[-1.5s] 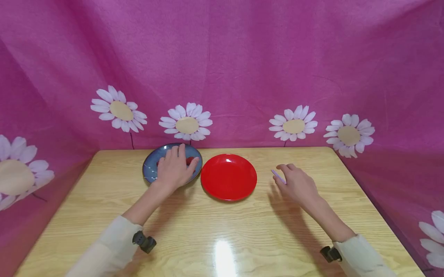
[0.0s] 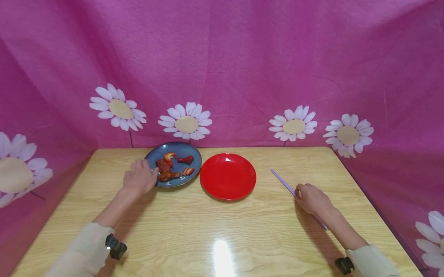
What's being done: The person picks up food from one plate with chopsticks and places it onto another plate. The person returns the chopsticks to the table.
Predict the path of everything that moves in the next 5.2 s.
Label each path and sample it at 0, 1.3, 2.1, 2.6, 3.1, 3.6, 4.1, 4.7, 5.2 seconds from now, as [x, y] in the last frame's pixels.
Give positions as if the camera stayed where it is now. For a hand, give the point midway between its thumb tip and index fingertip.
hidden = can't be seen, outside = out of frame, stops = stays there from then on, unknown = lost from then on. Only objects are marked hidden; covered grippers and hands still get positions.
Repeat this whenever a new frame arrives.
pair of purple chopsticks: [297, 198] [299, 198] [300, 197] [303, 194] [302, 194] [302, 191] [291, 180] [283, 176] [280, 179]
right hand: [296, 194] [299, 198] [299, 198] [303, 200] [302, 199] [303, 195] [290, 186] [280, 182] [276, 178]

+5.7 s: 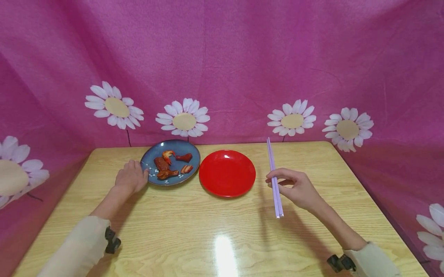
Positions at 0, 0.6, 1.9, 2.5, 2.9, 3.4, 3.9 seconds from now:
pair of purple chopsticks: [274, 178] [276, 175] [254, 163] [241, 158] [231, 156] [221, 154] [212, 153]
right hand: [270, 180] [272, 174] [254, 160] [241, 155] [231, 153] [222, 151] [213, 149]

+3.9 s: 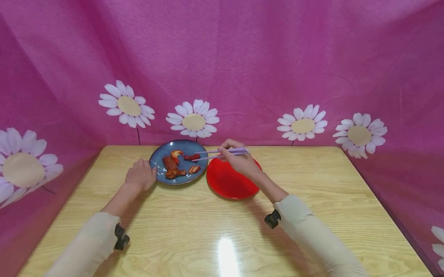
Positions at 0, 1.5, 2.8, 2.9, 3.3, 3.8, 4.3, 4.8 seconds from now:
pair of purple chopsticks: [221, 154] [209, 153] [214, 150] [216, 150] [220, 150] [223, 149] [234, 148] [248, 151]
dark red drumstick: [192, 158] [192, 158] [194, 159] [194, 159] [194, 159] [195, 156] [203, 154] [216, 154]
right hand: [221, 150] [211, 148] [218, 142] [220, 142] [225, 141] [229, 141] [239, 140] [253, 143]

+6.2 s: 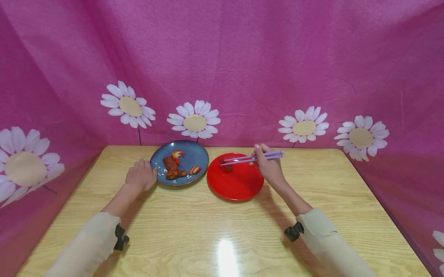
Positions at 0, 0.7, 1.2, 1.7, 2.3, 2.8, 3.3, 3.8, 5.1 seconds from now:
pair of purple chopsticks: [252, 158] [248, 159] [248, 159] [247, 157] [235, 158] [227, 159] [220, 159] [215, 157] [220, 152]
right hand: [255, 150] [250, 151] [251, 152] [250, 151] [237, 150] [228, 151] [221, 150] [216, 148] [221, 143]

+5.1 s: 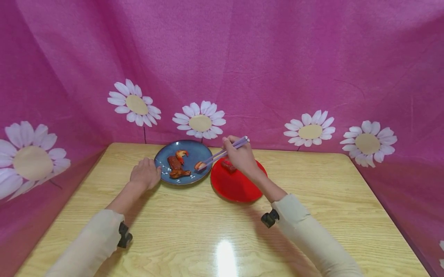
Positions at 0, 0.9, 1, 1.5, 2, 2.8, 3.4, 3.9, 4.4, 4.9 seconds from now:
pair of purple chopsticks: [225, 153] [239, 154] [240, 154] [246, 158] [249, 161] [250, 161] [248, 159] [236, 158] [226, 159] [218, 162]
small orange striped shrimp: [201, 166] [213, 166] [214, 166] [220, 170] [224, 174] stops
right hand: [226, 144] [241, 146] [242, 146] [247, 148] [250, 152] [251, 153] [248, 150] [236, 149] [227, 151] [219, 155]

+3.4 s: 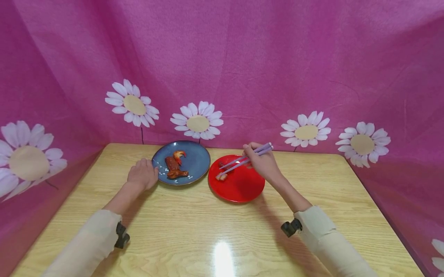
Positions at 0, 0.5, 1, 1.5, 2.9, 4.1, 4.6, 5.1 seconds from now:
pair of purple chopsticks: [246, 159] [233, 158] [224, 160] [216, 162] [208, 164] [217, 163] [222, 162] [235, 160]
golden brown chicken drumstick: [177, 174] [177, 174] [177, 174] [177, 174] [177, 174] [184, 173] [189, 170] [200, 166]
right hand: [246, 150] [233, 150] [225, 151] [217, 155] [212, 155] [222, 153] [229, 152] [242, 151]

